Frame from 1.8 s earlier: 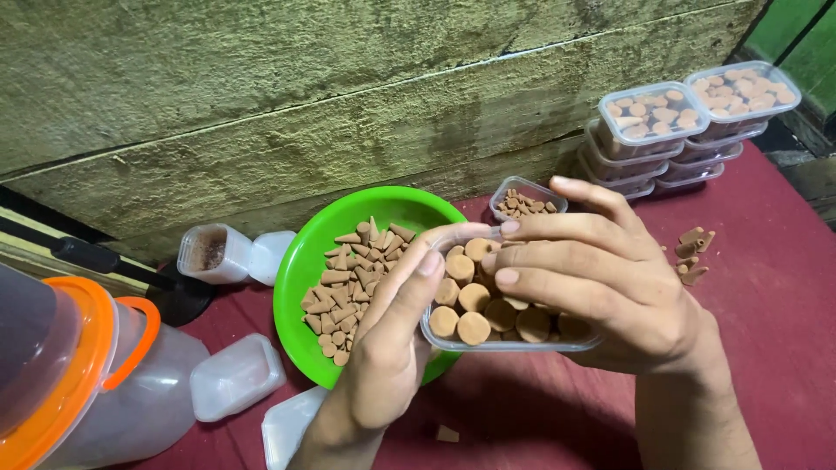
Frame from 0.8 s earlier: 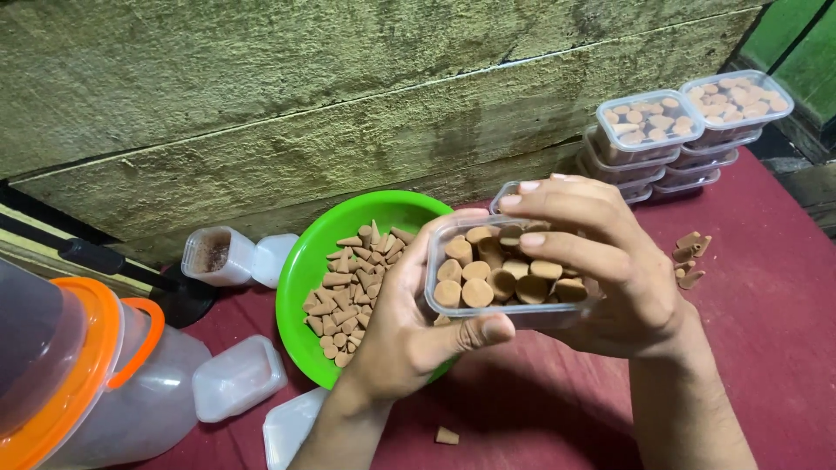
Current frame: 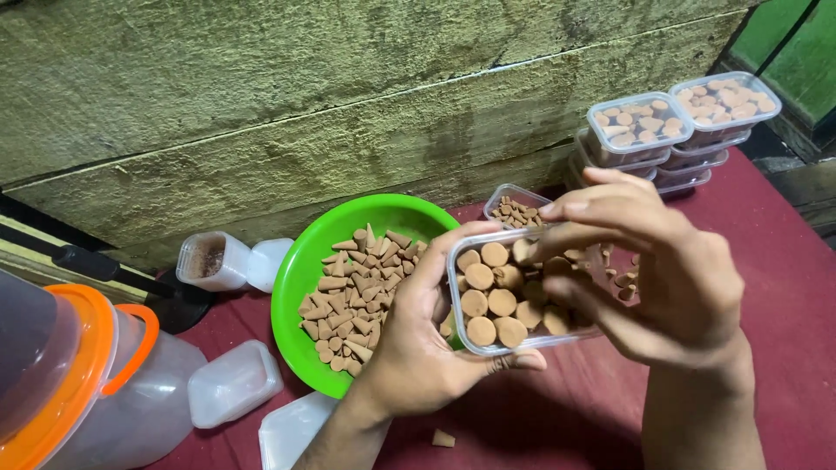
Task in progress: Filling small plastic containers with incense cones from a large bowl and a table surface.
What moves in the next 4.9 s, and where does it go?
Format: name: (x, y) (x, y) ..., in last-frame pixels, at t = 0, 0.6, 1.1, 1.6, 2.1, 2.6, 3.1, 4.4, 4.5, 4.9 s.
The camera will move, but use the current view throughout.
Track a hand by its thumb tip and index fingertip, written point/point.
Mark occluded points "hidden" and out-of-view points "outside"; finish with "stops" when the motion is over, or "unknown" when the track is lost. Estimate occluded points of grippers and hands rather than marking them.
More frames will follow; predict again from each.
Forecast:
clear plastic container filled with incense cones: (525, 290) (546, 296) (552, 301) (534, 292) (542, 322) (538, 296) (516, 299) (548, 457) stops
left hand: (541, 370)/(496, 229) (557, 367)/(519, 238) (564, 374)/(526, 242) (520, 350)/(472, 216) (541, 413)/(495, 282) (524, 363)/(483, 275) (471, 351)/(478, 320) outside outside outside
right hand: (548, 286)/(589, 214) (525, 298)/(522, 230) (529, 283)/(513, 230) (528, 341)/(525, 253) (552, 370)/(570, 279) (543, 340)/(565, 253) (509, 347)/(532, 289) outside/(543, 406) outside/(541, 401) outside/(543, 389)

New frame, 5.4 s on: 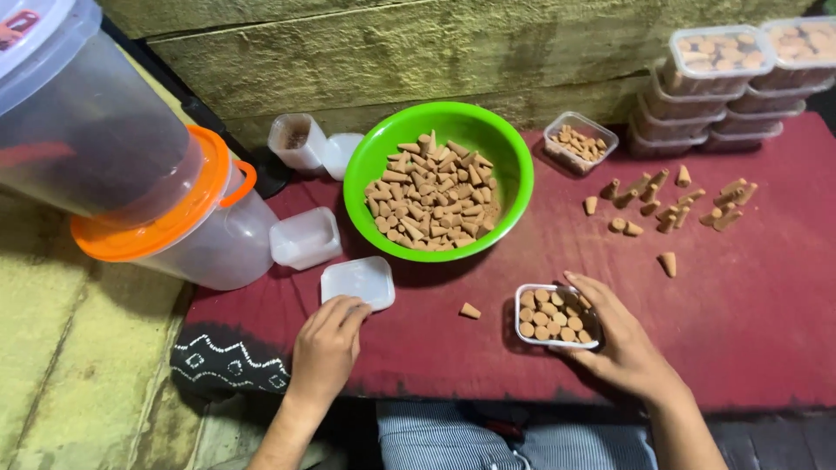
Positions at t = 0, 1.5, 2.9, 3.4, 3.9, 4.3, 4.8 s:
clear plastic container filled with incense cones: (558, 317) (559, 288) (580, 295) (572, 295) (558, 278) (550, 274) (561, 291)
clear rectangular plastic lid: (358, 283) (547, 345) (575, 299) (569, 298) (557, 283) (549, 280) (560, 296)
left hand: (356, 322)/(367, 307) (535, 297)/(541, 306) (564, 287)/(565, 266) (561, 293)/(557, 273) (555, 292)/(555, 266) (554, 280)/(552, 263) (544, 314)/(537, 276)
right hand: (560, 350)/(569, 282) (567, 387)/(583, 319) (585, 328)/(596, 304) (584, 331)/(585, 301) (562, 272)/(555, 245) (553, 273)/(547, 253) (568, 323)/(572, 274)

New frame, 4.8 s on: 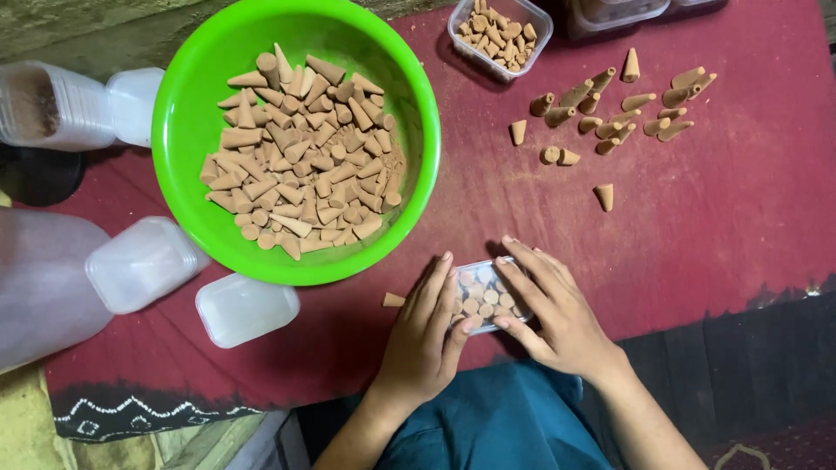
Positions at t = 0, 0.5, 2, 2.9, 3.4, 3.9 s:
clear plastic container filled with incense cones: (486, 296) (485, 300) (559, 350) (555, 329) (539, 312) (508, 271)
clear rectangular plastic lid: (486, 295) (485, 300) (586, 335) (580, 349) (558, 325) (522, 280)
left hand: (470, 321)/(458, 270) (452, 324)/(456, 273) (523, 363)/(528, 338) (551, 425)/(493, 240) (539, 345)/(504, 274) (489, 297)/(471, 250)
right hand: (497, 320)/(498, 261) (497, 326)/(490, 271) (559, 371)/(606, 315) (604, 404)/(623, 369) (550, 343)/(593, 232) (485, 346)/(546, 249)

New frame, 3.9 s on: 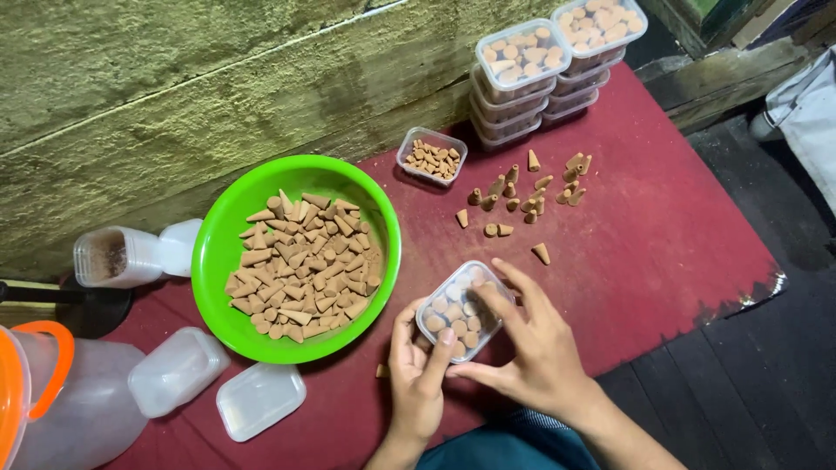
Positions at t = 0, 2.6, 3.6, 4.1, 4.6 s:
clear plastic container filled with incense cones: (464, 315) (600, 15) (600, 15) (600, 15) hidden
clear rectangular plastic lid: (464, 311) hidden (611, 20) (611, 20) hidden
empty clear plastic container: (176, 371) (176, 371) (194, 366) (177, 377) (360, 400)
left hand: (447, 333)/(432, 303) (298, 406)/(242, 400) (183, 413)/(191, 386) (162, 403)/(169, 406) (363, 444)/(370, 432)

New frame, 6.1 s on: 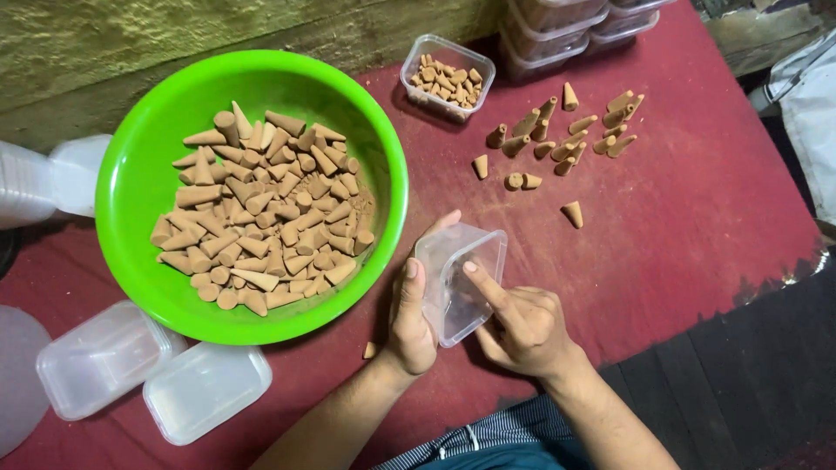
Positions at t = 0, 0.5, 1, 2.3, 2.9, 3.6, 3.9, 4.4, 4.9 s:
empty clear plastic container: (460, 283) (456, 279) (459, 282) (445, 272) (446, 274) (475, 279) (480, 282) (476, 280) (462, 282)
left hand: (412, 259)/(451, 210) (412, 264)/(452, 214) (407, 285)/(443, 230) (401, 277)/(420, 214) (403, 277)/(424, 215) (430, 255)/(460, 219) (449, 263)/(475, 237) (430, 251)/(473, 238) (414, 265)/(459, 231)
right hand: (480, 304)/(467, 265) (468, 310)/(448, 278) (451, 354)/(437, 298) (540, 259)/(580, 275) (539, 266)/(548, 256) (501, 292)/(485, 259) (490, 289)/(488, 284) (482, 302)/(461, 274) (464, 326)/(442, 283)

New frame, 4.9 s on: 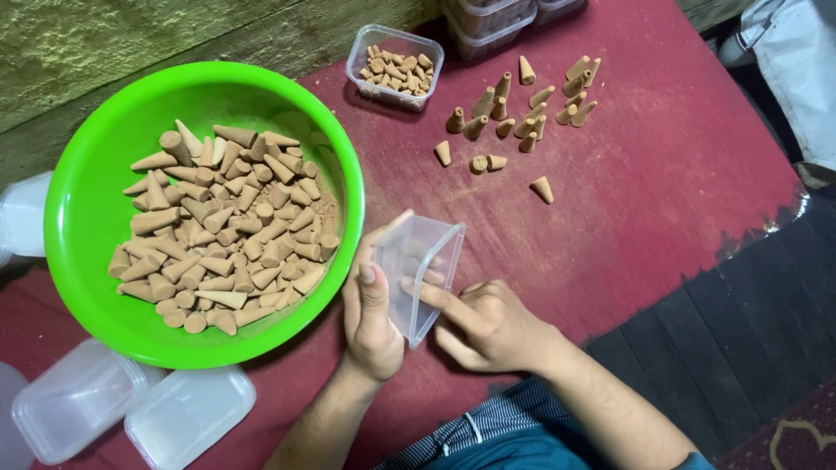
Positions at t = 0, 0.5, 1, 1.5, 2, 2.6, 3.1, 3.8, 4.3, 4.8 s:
empty clear plastic container: (418, 278) (434, 276) (411, 280) (412, 280) (430, 279) (434, 284) (433, 277) (442, 322) (463, 332) (469, 357)
left hand: (366, 267)/(416, 224) (387, 280)/(418, 218) (351, 286)/(389, 212) (347, 281)/(388, 212) (377, 265)/(412, 205) (402, 272)/(425, 214) (392, 282)/(414, 207) (411, 357)/(426, 253) (447, 365)/(437, 286) (460, 385)/(438, 314)
right hand: (438, 320)/(408, 280) (447, 388)/(399, 313) (501, 322)/(452, 294) (513, 245)/(505, 269) (471, 265)/(453, 246) (445, 291)/(450, 301) (436, 341)/(415, 325) (524, 374)/(432, 309) (572, 386)/(467, 271) (578, 351)/(476, 282)

